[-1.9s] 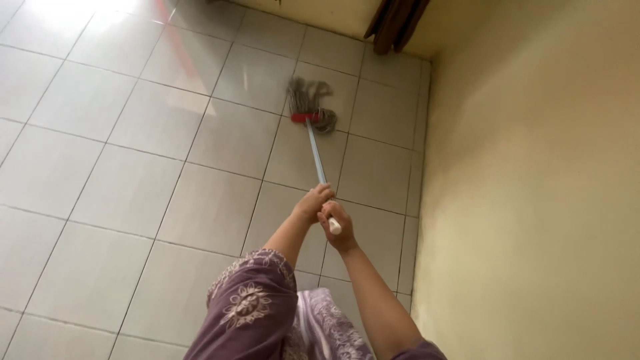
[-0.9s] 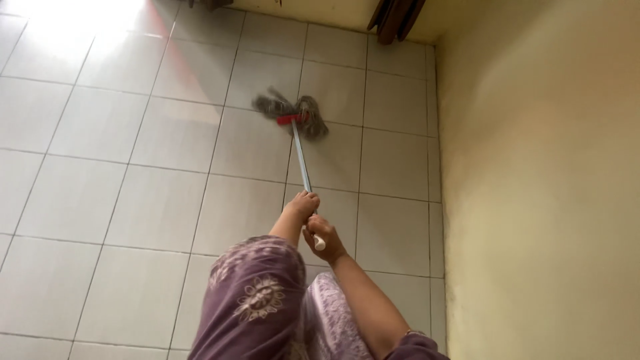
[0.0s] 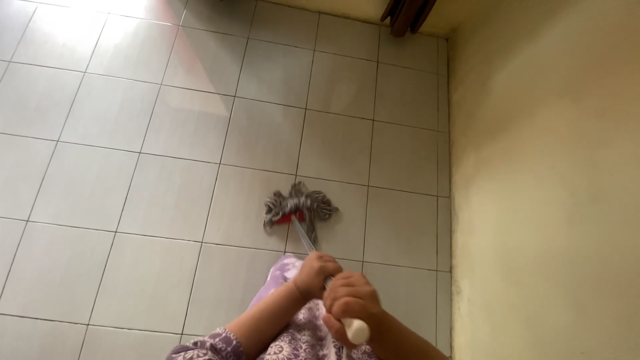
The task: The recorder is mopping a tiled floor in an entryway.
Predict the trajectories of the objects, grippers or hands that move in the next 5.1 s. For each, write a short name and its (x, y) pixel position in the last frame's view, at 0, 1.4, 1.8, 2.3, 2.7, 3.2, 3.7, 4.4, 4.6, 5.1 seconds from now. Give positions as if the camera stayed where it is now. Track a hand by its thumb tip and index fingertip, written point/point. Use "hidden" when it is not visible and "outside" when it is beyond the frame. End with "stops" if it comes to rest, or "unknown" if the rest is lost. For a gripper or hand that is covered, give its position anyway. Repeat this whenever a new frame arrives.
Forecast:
string mop with red head and silver handle: (305, 239) (287, 181) (251, 214) (234, 152) (258, 174) (286, 166) (292, 185) (299, 137) (297, 162) (295, 241)
left hand: (344, 278)/(334, 282) (309, 243)/(311, 236) (287, 262)/(277, 266) (283, 245)/(274, 250) (299, 270)/(290, 272) (295, 230)/(300, 227) (311, 237)/(315, 232) (305, 197)/(314, 187) (311, 219)/(317, 214) (335, 288)/(335, 285)
right hand: (325, 318)/(338, 323) (291, 262)/(297, 265) (231, 295)/(249, 302) (220, 283)/(230, 288) unknown

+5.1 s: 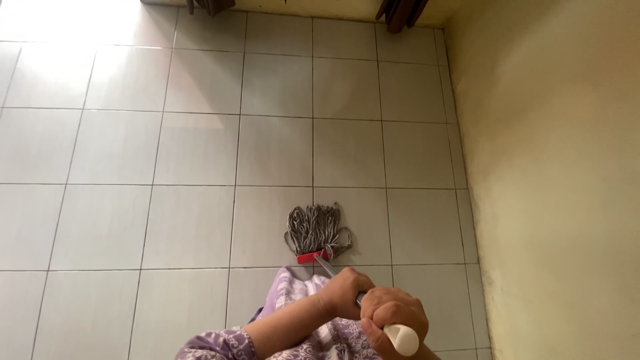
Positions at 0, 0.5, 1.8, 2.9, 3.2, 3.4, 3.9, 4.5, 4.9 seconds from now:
string mop with red head and silver handle: (326, 267) (334, 186) (385, 140) (377, 141) (371, 192) (339, 241) (238, 191) (254, 300) (230, 233)
left hand: (369, 303)/(368, 300) (361, 231)/(361, 226) (389, 197)/(395, 187) (382, 208)/(389, 198) (392, 244)/(387, 243) (381, 277)/(373, 281) (271, 248)/(268, 240) (313, 321)/(302, 324) (278, 262)/(269, 265)
right hand: (361, 325)/(379, 332) (363, 247)/(367, 254) (403, 201)/(408, 210) (395, 217)/(402, 220) (400, 274)/(408, 279) (390, 316)/(408, 326) (251, 284)/(256, 289) outside (237, 326)/(252, 333)

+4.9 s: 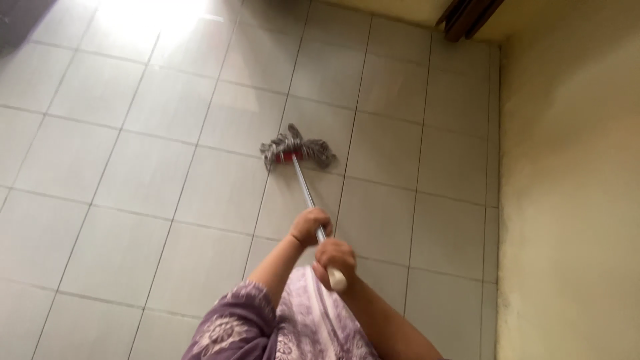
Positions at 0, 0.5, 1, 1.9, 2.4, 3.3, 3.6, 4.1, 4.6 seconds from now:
string mop with red head and silver handle: (304, 186) (284, 172) (253, 273) (225, 148) (207, 187) (184, 145) (184, 137) (131, 219) (166, 154)
left hand: (331, 229)/(323, 229) (302, 221)/(303, 217) (308, 293)/(297, 301) (258, 187)/(257, 183) (252, 238)/(241, 236) (217, 192)/(221, 180) (217, 200)/(222, 186) (191, 263)/(184, 260) (206, 203)/(201, 201)
right hand: (311, 260)/(322, 270) (284, 254)/(293, 260) (273, 348)/(286, 355) (217, 205)/(225, 217) (192, 273)/(194, 276) (159, 200)/(169, 213) (169, 206)/(177, 213) (75, 283)/(83, 293) (127, 228)/(130, 236)

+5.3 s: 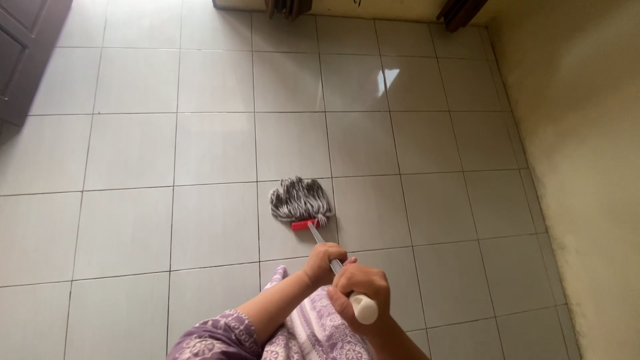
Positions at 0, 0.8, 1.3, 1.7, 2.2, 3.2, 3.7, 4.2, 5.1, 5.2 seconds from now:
string mop with red head and silver handle: (319, 238) (328, 159) (295, 254) (246, 203) (215, 137) (193, 251) (164, 174) (148, 185) (85, 222) (78, 215)
left hand: (352, 262)/(340, 267) (342, 221)/(344, 211) (335, 270)/(327, 275) (288, 228)/(282, 237) (246, 186)/(248, 174) (247, 272)/(237, 282) (218, 210)/(213, 207) (202, 230)/(199, 219) (158, 246)/(147, 256) (156, 239)/(146, 249)
right hand: (332, 295)/(341, 303) (339, 235)/(348, 243) (329, 317)/(347, 319) (262, 283)/(276, 287) (212, 197)/(223, 202) (192, 340)/(206, 344) (145, 232)/(158, 243) (147, 261)/(153, 265) (41, 300)/(48, 308) (25, 288)/(36, 297)

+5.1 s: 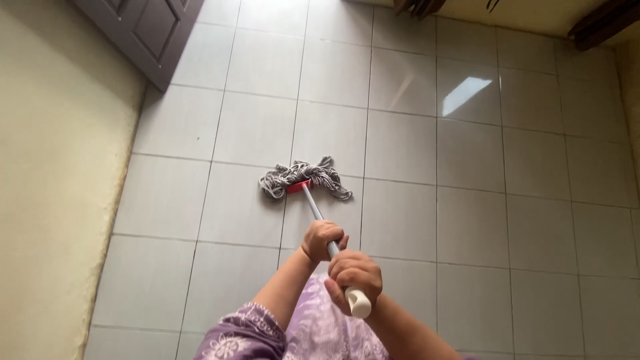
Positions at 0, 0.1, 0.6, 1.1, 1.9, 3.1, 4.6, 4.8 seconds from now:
string mop with red head and silver handle: (314, 207) (305, 198) (287, 121) (288, 173) (230, 130) (190, 170) (183, 99) (203, 81)
left hand: (345, 237)/(335, 244) (338, 228)/(329, 235) (305, 161)/(301, 162) (319, 220)/(313, 216) (261, 165)/(257, 166) (231, 221)/(220, 226) (224, 150)/(216, 155) (232, 147)/(236, 134)
right hand: (325, 280)/(338, 290) (314, 266)/(327, 277) (288, 186)/(296, 197) (308, 266)/(314, 270) (209, 181)/(220, 196) (147, 267)/(164, 275) (137, 165)/(145, 176) (169, 144)/(172, 148)

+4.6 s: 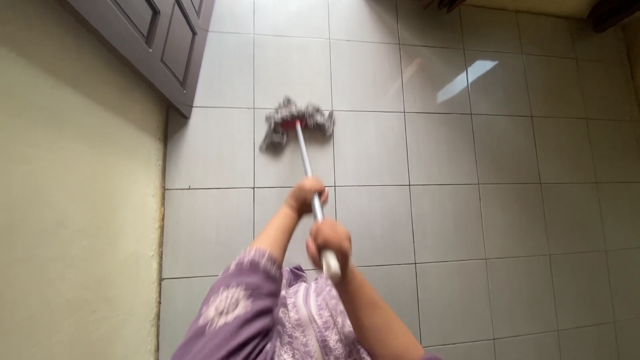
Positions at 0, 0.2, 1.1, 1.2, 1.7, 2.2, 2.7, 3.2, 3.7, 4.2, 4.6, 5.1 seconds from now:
string mop with red head and silver handle: (304, 153) (306, 125) (291, 123) (297, 130) (314, 151) (311, 228) (299, 143) (319, 234) (298, 138) (285, 250) (255, 182) (265, 188)
left hand: (327, 193)/(320, 198) (318, 181)/(320, 167) (308, 186)/(309, 181) (325, 182)/(315, 175) (348, 193)/(333, 189) (348, 274)/(336, 279) (315, 207)/(308, 192) (359, 275)/(342, 279) (313, 202)/(318, 192) (326, 281)/(315, 290) (286, 219)/(280, 220) (302, 243)/(297, 236)
right hand: (307, 244)/(317, 254) (309, 207)/(317, 213) (301, 219)/(308, 227) (310, 216)/(317, 226) (378, 340)/(399, 343) (340, 338)/(354, 352) (298, 230)/(306, 245) (344, 330)/(358, 350) (309, 221)/(317, 231) outside (274, 286)/(287, 296) (294, 302)/(303, 306)

